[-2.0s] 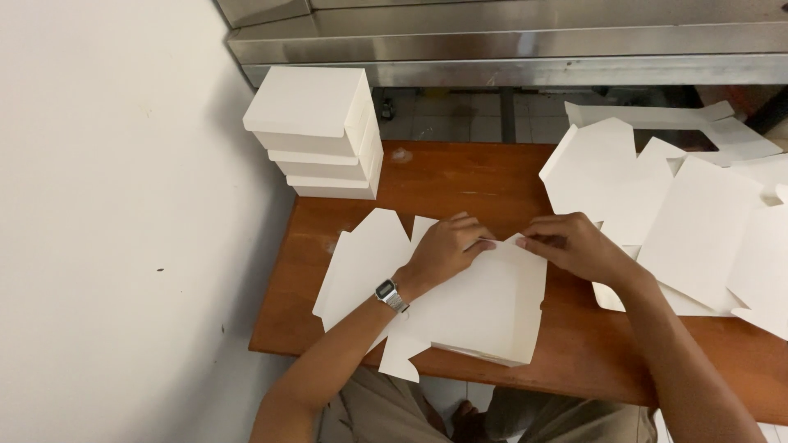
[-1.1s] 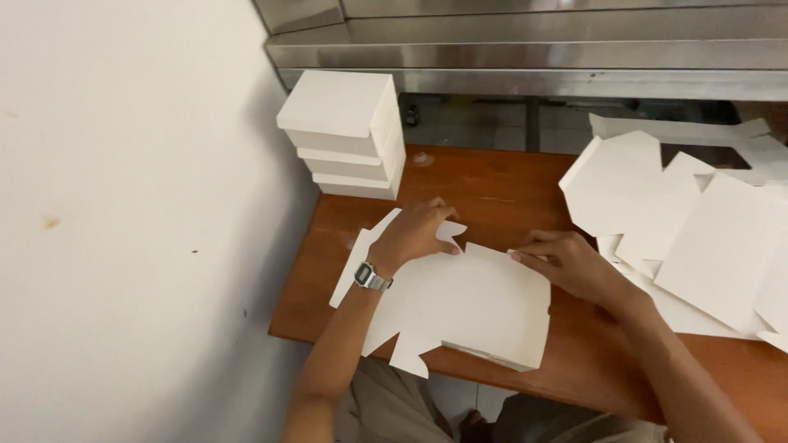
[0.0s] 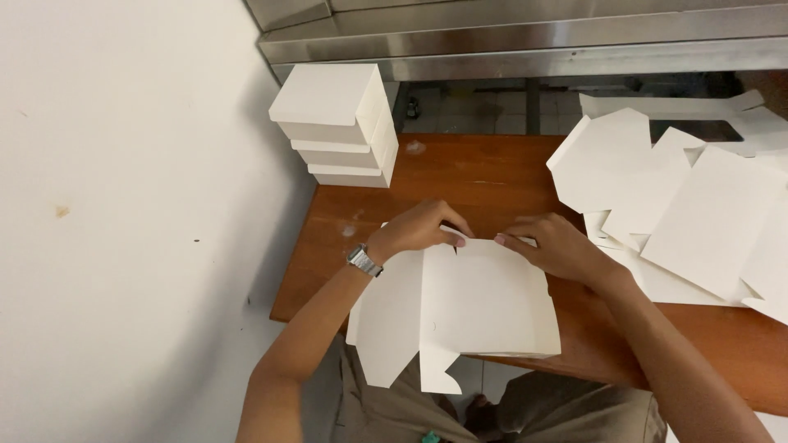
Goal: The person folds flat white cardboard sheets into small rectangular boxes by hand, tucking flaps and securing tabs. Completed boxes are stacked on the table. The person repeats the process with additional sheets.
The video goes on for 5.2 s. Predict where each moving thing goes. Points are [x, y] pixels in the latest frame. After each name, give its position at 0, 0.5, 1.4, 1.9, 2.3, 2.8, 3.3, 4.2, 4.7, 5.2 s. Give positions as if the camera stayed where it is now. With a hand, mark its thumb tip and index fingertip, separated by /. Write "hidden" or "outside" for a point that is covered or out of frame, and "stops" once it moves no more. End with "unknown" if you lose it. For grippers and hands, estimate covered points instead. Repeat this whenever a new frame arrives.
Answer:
white cardboard folding box: [453, 303] [437, 285] [510, 191] [490, 193] [476, 188] [477, 187] [476, 189] [490, 193] stops
left hand: [468, 246]/[476, 237] [481, 244]/[498, 227] [574, 231]/[552, 212] [549, 243]/[523, 235] [510, 234]/[496, 232] [500, 227]/[494, 229] [496, 234]/[488, 230] [508, 234]/[499, 235] [433, 164]/[430, 141] [436, 180]/[433, 190]
right hand: [498, 238]/[511, 257] [500, 257]/[500, 266] [574, 202]/[575, 214] [540, 198]/[538, 223] [541, 210]/[534, 203] [531, 210]/[525, 196] [533, 202]/[529, 197] [513, 232]/[508, 234] [513, 234]/[518, 230] [531, 216]/[532, 210]

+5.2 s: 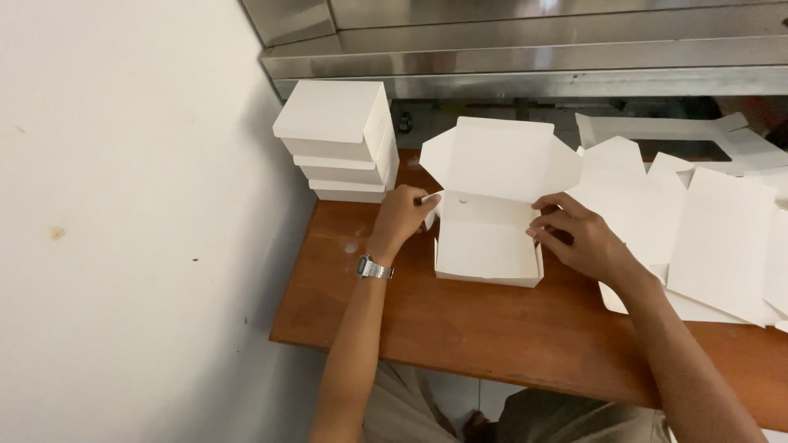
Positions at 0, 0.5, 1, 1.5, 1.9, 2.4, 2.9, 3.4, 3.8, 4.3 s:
white cardboard folding box: [492, 215] [488, 213] [486, 251] [517, 319] [525, 320] [531, 319] [526, 318] [523, 317] [522, 320] [527, 230]
left hand: [437, 198]/[433, 207] [460, 219]/[439, 213] [414, 223]/[421, 227] [494, 254]/[510, 251] [492, 260]/[496, 254] [493, 258]/[492, 260] [501, 257]/[496, 264] [499, 252]/[499, 239] [500, 257]/[508, 222] [462, 211]/[467, 201]
right hand: [534, 235]/[534, 228] [527, 241]/[524, 230] [677, 252]/[636, 261] [526, 247]/[520, 247] [529, 249]/[522, 247] [530, 248]/[525, 253] [528, 251]/[517, 258] [524, 252]/[522, 261] [518, 248]/[522, 263] [600, 197]/[580, 201]

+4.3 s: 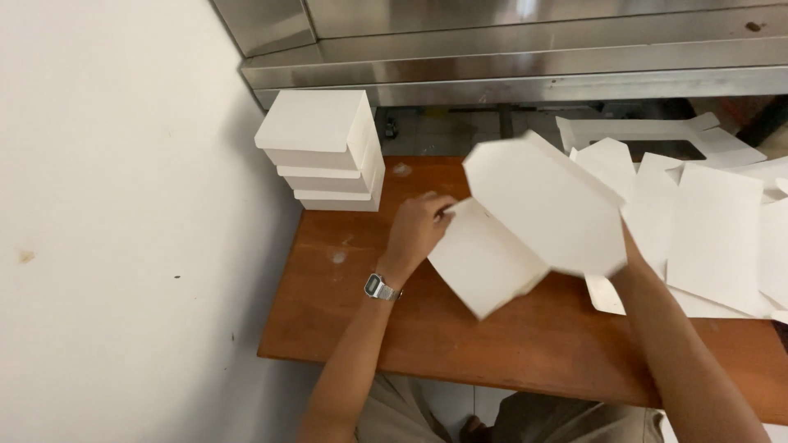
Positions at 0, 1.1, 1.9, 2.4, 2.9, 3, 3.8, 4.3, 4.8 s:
white cardboard folding box: [517, 234] [497, 223] [490, 220] [493, 222] [493, 224] [493, 224] [492, 217] [506, 219] [505, 223]
left hand: [452, 217]/[456, 207] [432, 195]/[430, 190] [443, 215]/[444, 182] [452, 217]/[442, 198] [455, 227]/[447, 204] [456, 232]/[446, 202] [460, 251]/[456, 180] [478, 207]/[465, 175] [482, 212]/[470, 176]
right hand: [586, 199]/[567, 203] [574, 201]/[572, 172] [544, 222]/[536, 195] [545, 247]/[528, 205] [534, 258]/[526, 215] [536, 256]/[526, 215] [527, 247]/[534, 209] [535, 214]/[536, 195] [533, 211]/[525, 204]

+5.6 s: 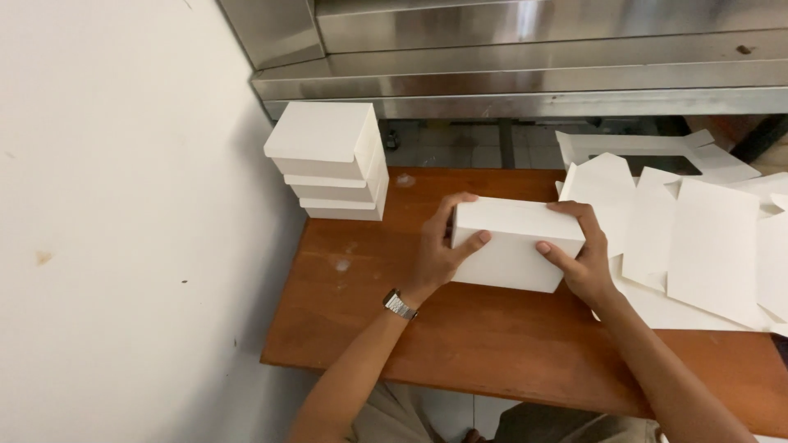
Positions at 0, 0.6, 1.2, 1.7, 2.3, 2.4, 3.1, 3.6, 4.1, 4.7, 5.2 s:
white cardboard folding box: [513, 244] [514, 301] [507, 237] [487, 213] [484, 210] [463, 173] [309, 107] stops
flat white die-cut cardboard sheet: [693, 241] [693, 241] [693, 241] [693, 241] [693, 241] [693, 241] [693, 241] [693, 241] [754, 253] [506, 249] [488, 270]
left hand: [488, 236]/[472, 191] [503, 268]/[507, 231] [496, 244]/[486, 196] [462, 212]/[443, 180] [457, 231]/[446, 185] [412, 196]/[419, 162] [271, 125]/[270, 87] [279, 124]/[255, 69] [462, 224]/[459, 221] [422, 191]/[447, 207] [434, 207]/[435, 211]
right hand: [541, 243]/[557, 206] [520, 252]/[532, 269] [559, 211]/[555, 224] [525, 244]/[532, 242] [557, 224]/[551, 214] [583, 210]/[574, 204] [555, 224]/[543, 226] [545, 226]/[535, 227] [572, 226]/[576, 225] [500, 344]/[502, 346] [555, 236]/[564, 252]

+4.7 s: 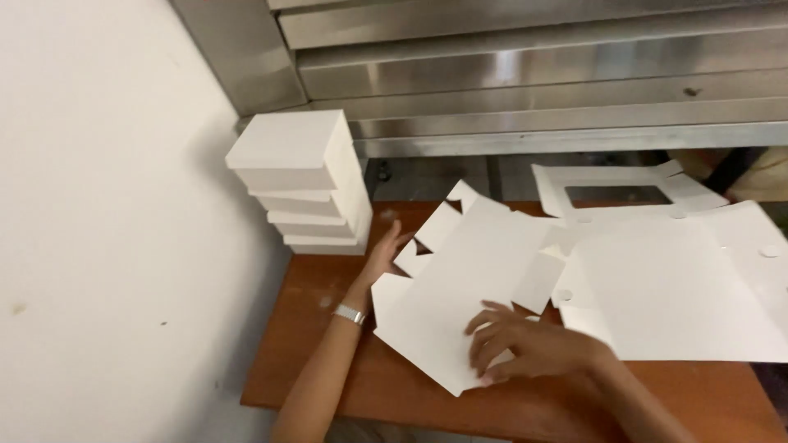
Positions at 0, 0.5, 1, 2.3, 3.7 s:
flat white die-cut cardboard sheet: [465, 281] [460, 300] [467, 328] [463, 340] [434, 337]
left hand: [404, 221]/[431, 236] [418, 236]/[420, 240] [440, 258]/[416, 235] [430, 237]/[425, 229] [429, 259]/[428, 245]
right hand: [481, 374]/[484, 375] [535, 263]/[546, 278] [497, 286]/[497, 264] [518, 263]/[542, 230] [516, 271]/[510, 238]

